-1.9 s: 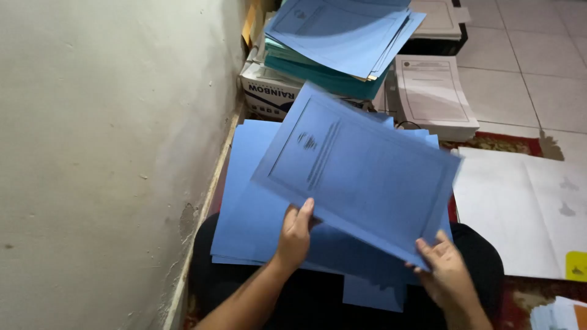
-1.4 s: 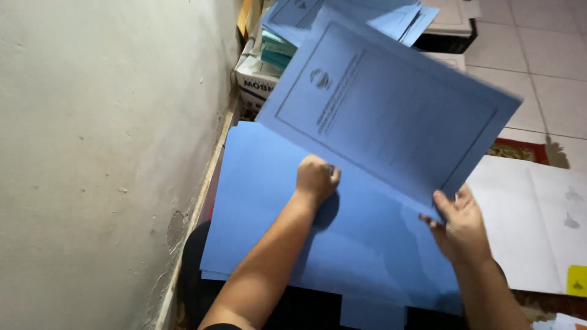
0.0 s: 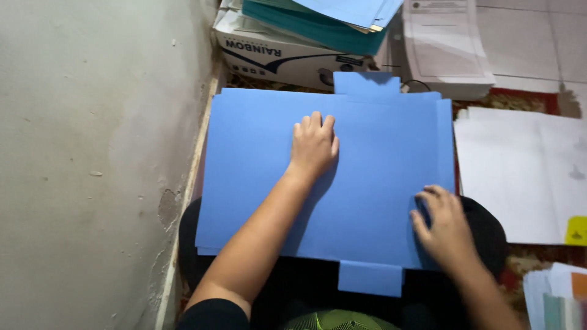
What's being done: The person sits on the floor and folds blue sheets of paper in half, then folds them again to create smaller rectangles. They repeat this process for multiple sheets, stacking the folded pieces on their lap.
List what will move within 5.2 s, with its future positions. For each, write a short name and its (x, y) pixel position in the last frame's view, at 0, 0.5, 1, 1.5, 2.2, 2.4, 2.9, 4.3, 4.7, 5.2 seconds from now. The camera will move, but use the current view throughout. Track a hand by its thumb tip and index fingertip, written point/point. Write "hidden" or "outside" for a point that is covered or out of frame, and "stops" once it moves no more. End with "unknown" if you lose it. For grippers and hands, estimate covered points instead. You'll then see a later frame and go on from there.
blue paper folder: (326, 179) (326, 179) (328, 186) (328, 182) (321, 169) (321, 166) (321, 169) (323, 167) (322, 167) (263, 168)
left hand: (332, 136)/(328, 130) (352, 238)/(358, 210) (349, 234)/(354, 213) (346, 227)/(353, 213) (343, 223)/(342, 218) (334, 213)/(333, 201) (345, 218)/(337, 199) (360, 253)/(361, 222) (344, 229)/(359, 223) (316, 249)/(310, 220)
right hand: (414, 213)/(419, 195) (379, 297)/(371, 262) (381, 296)/(371, 266) (397, 251)/(389, 249) (346, 228)/(351, 198) (372, 219)/(385, 191) (353, 215)/(362, 185) (383, 211)/(395, 183) (457, 234)/(462, 215) (365, 240)/(378, 200)

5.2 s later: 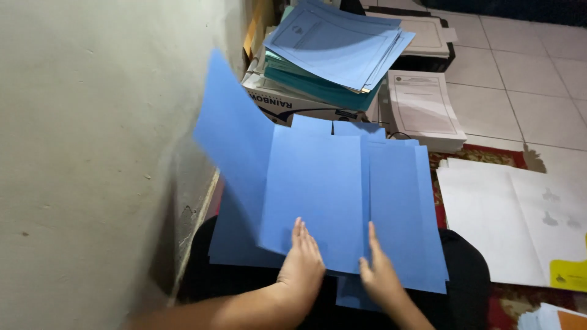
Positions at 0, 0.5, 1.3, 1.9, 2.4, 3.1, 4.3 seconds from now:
blue paper folder: (275, 188) (257, 188) (259, 190) (257, 189) (258, 190) (258, 191) (358, 227)
left hand: (317, 263)/(312, 237) (323, 258)/(330, 239) (331, 265)/(344, 243) (330, 265)/(344, 242) (330, 265)/(344, 243) (329, 267)/(345, 243) (277, 226)/(281, 214)
right hand: (361, 259)/(372, 223) (346, 255)/(344, 233) (347, 200)/(352, 176) (348, 182)/(356, 160) (348, 209)/(352, 183) (348, 166)/(354, 145) (447, 213)/(442, 219)

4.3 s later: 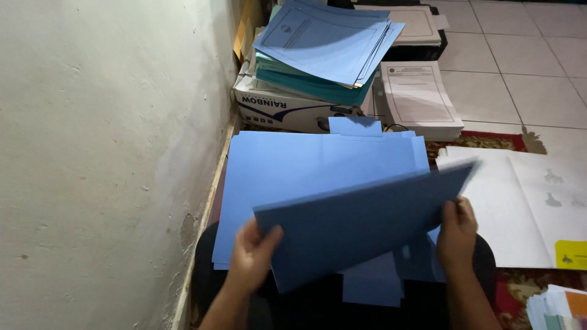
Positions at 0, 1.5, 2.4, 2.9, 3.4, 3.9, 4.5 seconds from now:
blue paper folder: (360, 225) (332, 209) stops
left hand: (279, 229)/(282, 217) (327, 188)/(323, 167) (329, 190)/(316, 166) (287, 210)/(274, 191) (293, 190)/(274, 174) (306, 182)/(301, 165) (293, 208)/(273, 189)
right hand: (449, 204)/(444, 210) (350, 178)/(361, 158) (331, 185)/(341, 162) (377, 194)/(391, 173) (371, 190)/(388, 170) (366, 176)/(374, 156) (383, 197)/(400, 179)

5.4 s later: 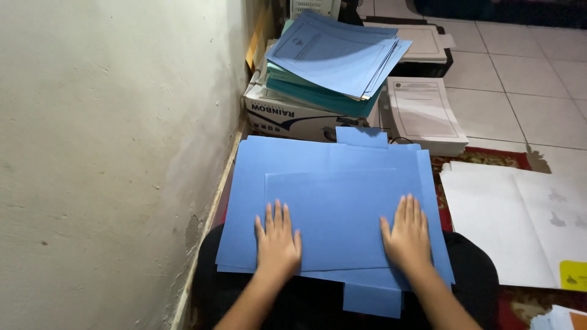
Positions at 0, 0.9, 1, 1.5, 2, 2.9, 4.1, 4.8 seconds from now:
blue paper folder: (334, 218) (336, 214) (335, 214) (336, 215) (334, 217) (332, 213) (327, 128) (347, 87)
left hand: (298, 231)/(285, 205) (325, 191)/(316, 171) (320, 191)/(309, 172) (304, 191)/(293, 171) (305, 234)/(281, 209) (304, 208)/(290, 186) (328, 241)/(329, 227) (319, 177)/(317, 183)
right hand: (383, 218)/(405, 197) (329, 192)/(327, 170) (332, 189)/(334, 167) (355, 182)/(372, 163) (383, 235)/(401, 207) (381, 218)/(396, 199) (379, 247)/(374, 231) (392, 155)/(400, 147)

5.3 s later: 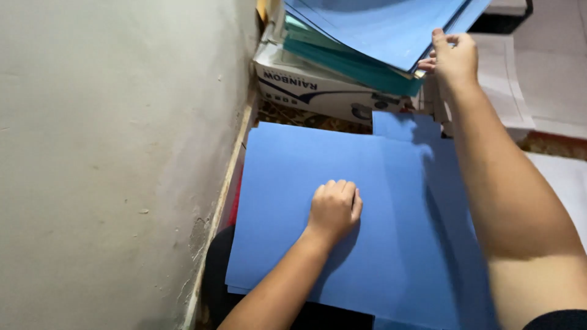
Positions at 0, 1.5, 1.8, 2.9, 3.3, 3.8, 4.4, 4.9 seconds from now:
blue paper folder: (367, 225) (365, 226) (359, 222) (357, 224) (357, 220) (354, 220) (356, 222) (355, 216)
left hand: (357, 194)/(351, 199) (386, 310)/(379, 310) (386, 300)/(396, 284) (388, 303)/(391, 284) (367, 282)/(378, 258) (367, 282)/(380, 258) (395, 314)/(393, 269) (386, 309)/(397, 282)
right hand: (437, 27)/(442, 38) (419, 294)/(419, 299) (406, 288)/(413, 279) (393, 278)/(408, 244) (369, 274)/(380, 241) (371, 271)/(383, 239) (388, 272)/(398, 245) (419, 293)/(425, 256)

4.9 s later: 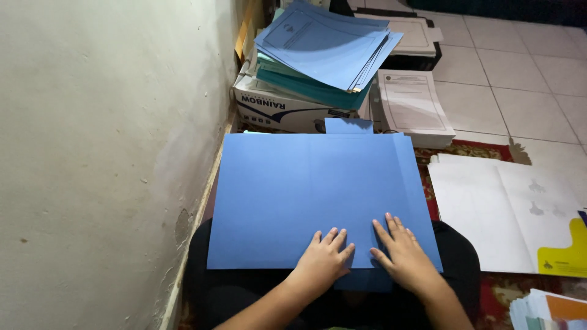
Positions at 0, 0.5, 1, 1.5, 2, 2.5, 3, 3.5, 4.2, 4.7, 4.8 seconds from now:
blue paper folder: (317, 198) (318, 169) (257, 190) (265, 192) stops
left hand: (347, 271)/(353, 244) (338, 233)/(338, 237) (288, 253)/(300, 228) (332, 252)/(340, 230) (333, 253)/(342, 233) (339, 259)/(352, 241) (335, 258)/(352, 241) (337, 257)/(353, 239) (340, 259)/(354, 240) (326, 236)/(330, 209) (318, 239)/(323, 210)
right hand: (371, 251)/(374, 222) (354, 240)/(355, 245) (342, 242)/(338, 225) (360, 243)/(348, 232) (356, 236)/(353, 211) (353, 235)/(355, 207) (349, 222)/(353, 196) (346, 180)/(351, 158) (341, 166)/(350, 145) (369, 162)/(375, 146) (394, 164)/(389, 151)

